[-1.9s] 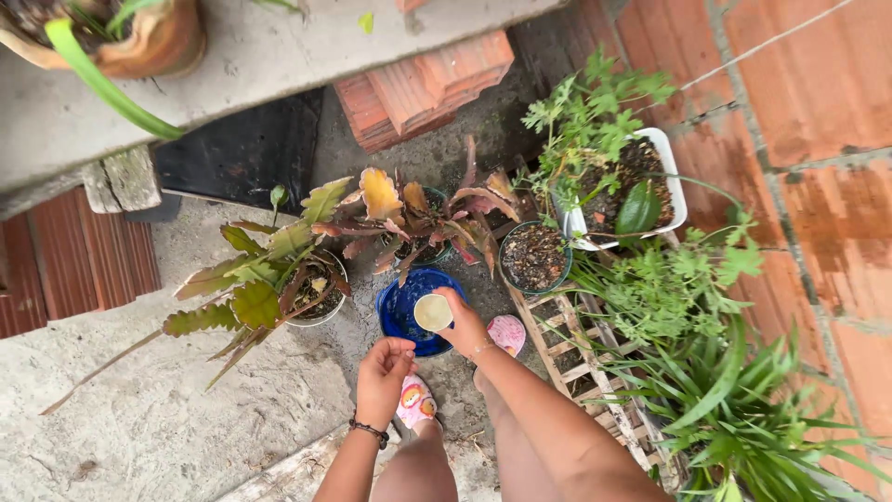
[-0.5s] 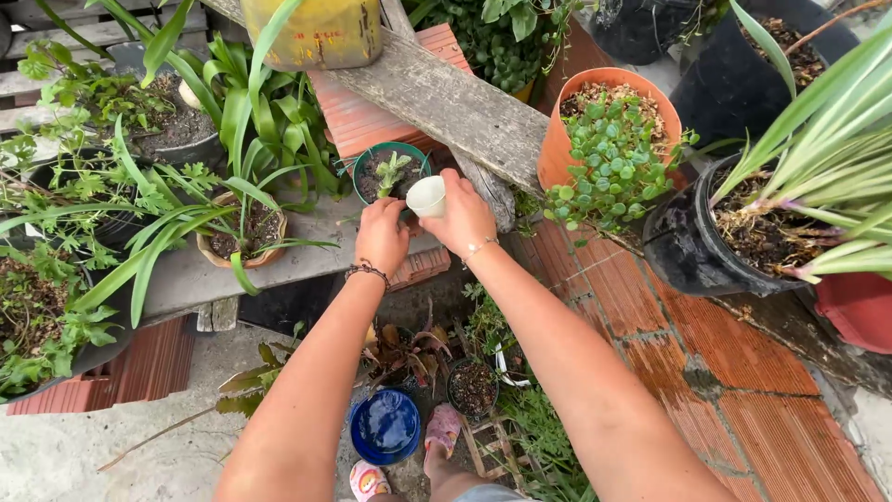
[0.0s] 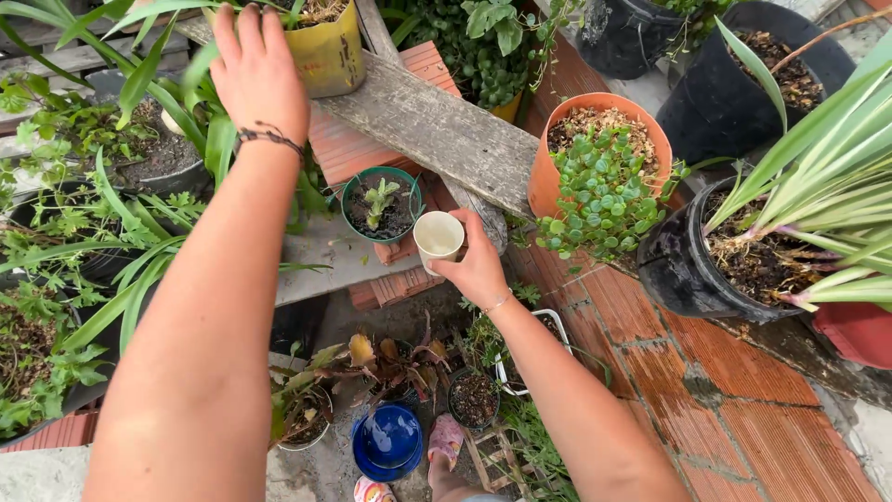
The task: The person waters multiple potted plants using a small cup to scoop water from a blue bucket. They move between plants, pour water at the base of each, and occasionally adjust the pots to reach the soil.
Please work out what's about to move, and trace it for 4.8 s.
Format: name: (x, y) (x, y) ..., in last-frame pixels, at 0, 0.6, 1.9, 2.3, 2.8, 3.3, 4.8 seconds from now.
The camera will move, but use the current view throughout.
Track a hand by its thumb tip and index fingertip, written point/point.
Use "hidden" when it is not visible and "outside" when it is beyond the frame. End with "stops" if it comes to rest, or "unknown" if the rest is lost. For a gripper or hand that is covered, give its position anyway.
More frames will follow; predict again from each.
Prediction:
white paper cup: (439, 240) (496, 252) (532, 49) (570, 51) (557, 35) (565, 6) hidden
yellow pot with long-leaved plant: (309, 45) (357, 57) (471, 121) stops
left hand: (280, 66)/(267, 15) (357, 76)/(351, 68) (453, 43)/(457, 40) (450, 63)/(451, 64) (459, 48)/(479, 39) (450, 40)/(481, 9) (498, 63)/(504, 13)
right hand: (429, 264)/(450, 218) (483, 283)/(507, 227) (513, 69)/outside (541, 60)/outside (534, 55)/outside (542, 9)/outside unknown

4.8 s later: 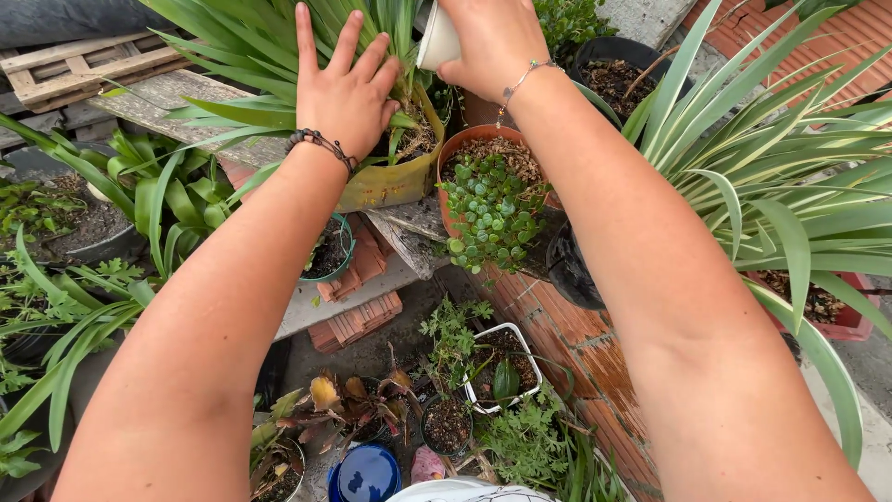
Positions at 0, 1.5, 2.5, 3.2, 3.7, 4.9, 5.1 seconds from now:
white paper cup: hidden (404, 352) (387, 471) (391, 484) (407, 463) (306, 398) (232, 377)
left hand: (393, 105)/(388, 61) (286, 357)/(295, 343) (283, 476)/(285, 472) (343, 473)/(345, 470) (348, 474)/(350, 471) (215, 445)/(222, 445) (170, 397)/(176, 392)

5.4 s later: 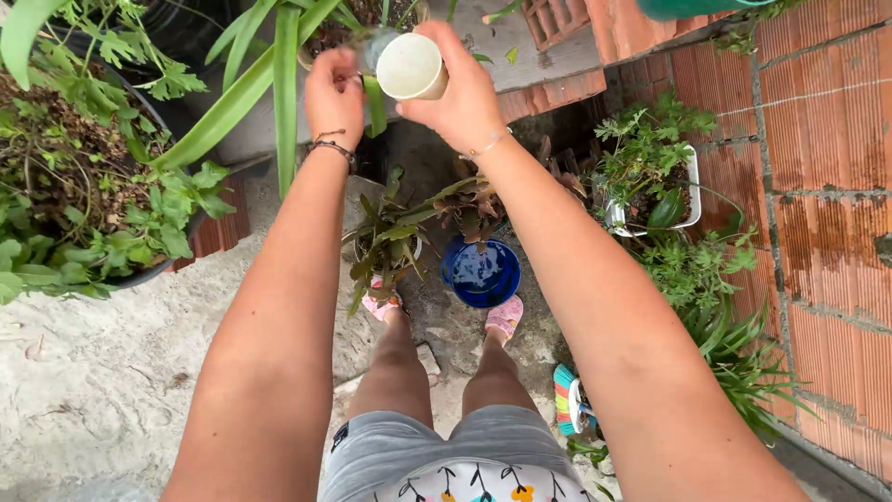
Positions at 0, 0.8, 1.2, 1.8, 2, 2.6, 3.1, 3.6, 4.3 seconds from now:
white paper cup: (413, 68) (446, 66) (421, 122) (422, 173) (420, 179) (403, 184) (365, 164) (338, 169) (346, 118)
blue bucket: (481, 271) (481, 271) (481, 271) (481, 271) (481, 271) (491, 285) (549, 277) (504, 79) (511, 60)
left hand: (355, 79)/(355, 61) (379, 107)/(373, 111) (417, 140)/(408, 100) (421, 183)/(421, 161) (418, 189)/(422, 172) (400, 192)/(404, 176) (362, 174)/(365, 155) (334, 176)/(336, 155) (333, 119)/(340, 110)
right hand: (402, 112)/(417, 38) (432, 106)/(459, 38) (427, 162)/(446, 93) (482, 327)/(479, 334) (469, 323)/(463, 329) (492, 331)/(492, 329) (566, 343)/(565, 336) (513, 164)/(508, 150) (519, 143)/(505, 140)

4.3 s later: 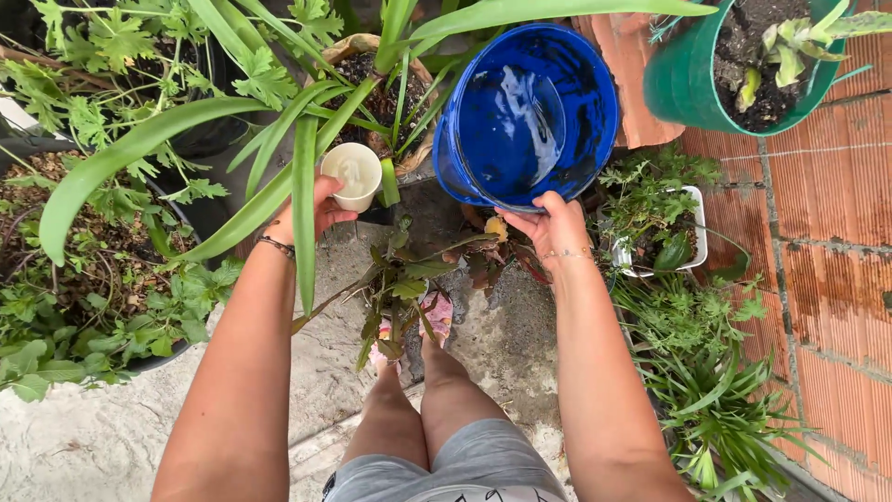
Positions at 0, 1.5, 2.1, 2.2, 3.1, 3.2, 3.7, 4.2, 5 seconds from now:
white paper cup: (351, 176) (469, 216) (319, 164) (304, 157) (484, 82) (490, 66) (509, 38) outside (397, 125)
blue bucket: (528, 117) (496, 110) stops
left hand: (338, 181)/(344, 166) (425, 215)/(431, 194) (309, 147)/(306, 140) (292, 150)/(290, 141) (389, 160)/(388, 131) (406, 115)/(373, 55) (428, 34)/(409, 29) (432, 32)/(437, 1) (329, 143)/(316, 125)
right hand: (539, 197)/(523, 191) (467, 257)/(482, 194) (341, 201)/(321, 128) (325, 197)/(307, 120) (475, 132)/(507, 40) (479, 117)/(517, 18) (490, 99)/outside (504, 55)/outside (405, 172)/(406, 91)

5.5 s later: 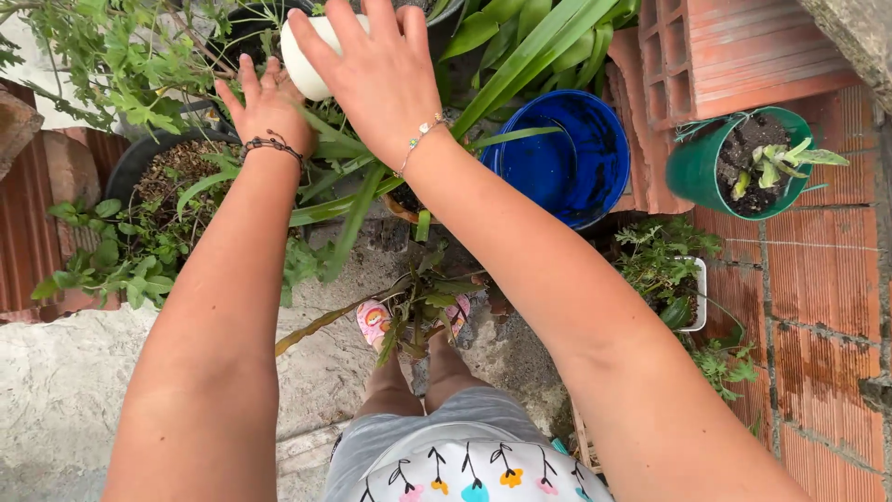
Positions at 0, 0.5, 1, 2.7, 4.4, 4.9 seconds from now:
white paper cup: (318, 56) (595, 175) (532, 168) (232, 7) (259, 20) (576, 180)
left hand: (300, 118)/(292, 64) (305, 130)/(308, 87) (297, 132)/(295, 100) (222, 27)/(204, 16) (193, 51)/(175, 46) (181, 150)/(142, 115)
right hand: (350, 61)/(306, 8) (580, 195)/(622, 150) (532, 184)/(531, 165) (259, 44)/outside (329, 50)/outside (553, 185)/(598, 156)

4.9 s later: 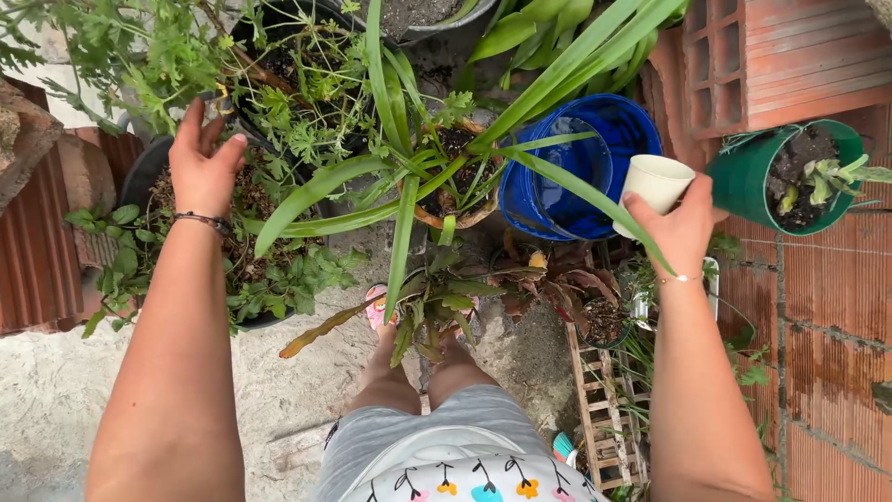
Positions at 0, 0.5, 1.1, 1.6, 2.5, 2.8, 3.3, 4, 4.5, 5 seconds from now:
white paper cup: (652, 194) (544, 187) (582, 172) (470, 253) (222, 206) (255, 189) (200, 206) (278, 191) (555, 206) (544, 191)
left hand: (239, 137)/(200, 98) (193, 223)/(195, 214) (302, 260)/(285, 236) (246, 260)/(240, 236) (230, 221)/(230, 207) (206, 213)/(211, 201) (243, 214)/(222, 195) (230, 228)/(211, 196) (228, 204)/(221, 186) (282, 183)/(279, 193)
right hand: (627, 197)/(678, 171) (548, 176)/(546, 156) (560, 201)/(585, 153) (471, 294)/(457, 218) (258, 240)/(215, 176) (284, 217)/(240, 155) (241, 208)/(166, 179) (296, 231)/(263, 149) (549, 245)/(553, 191) (550, 197)/(552, 176)

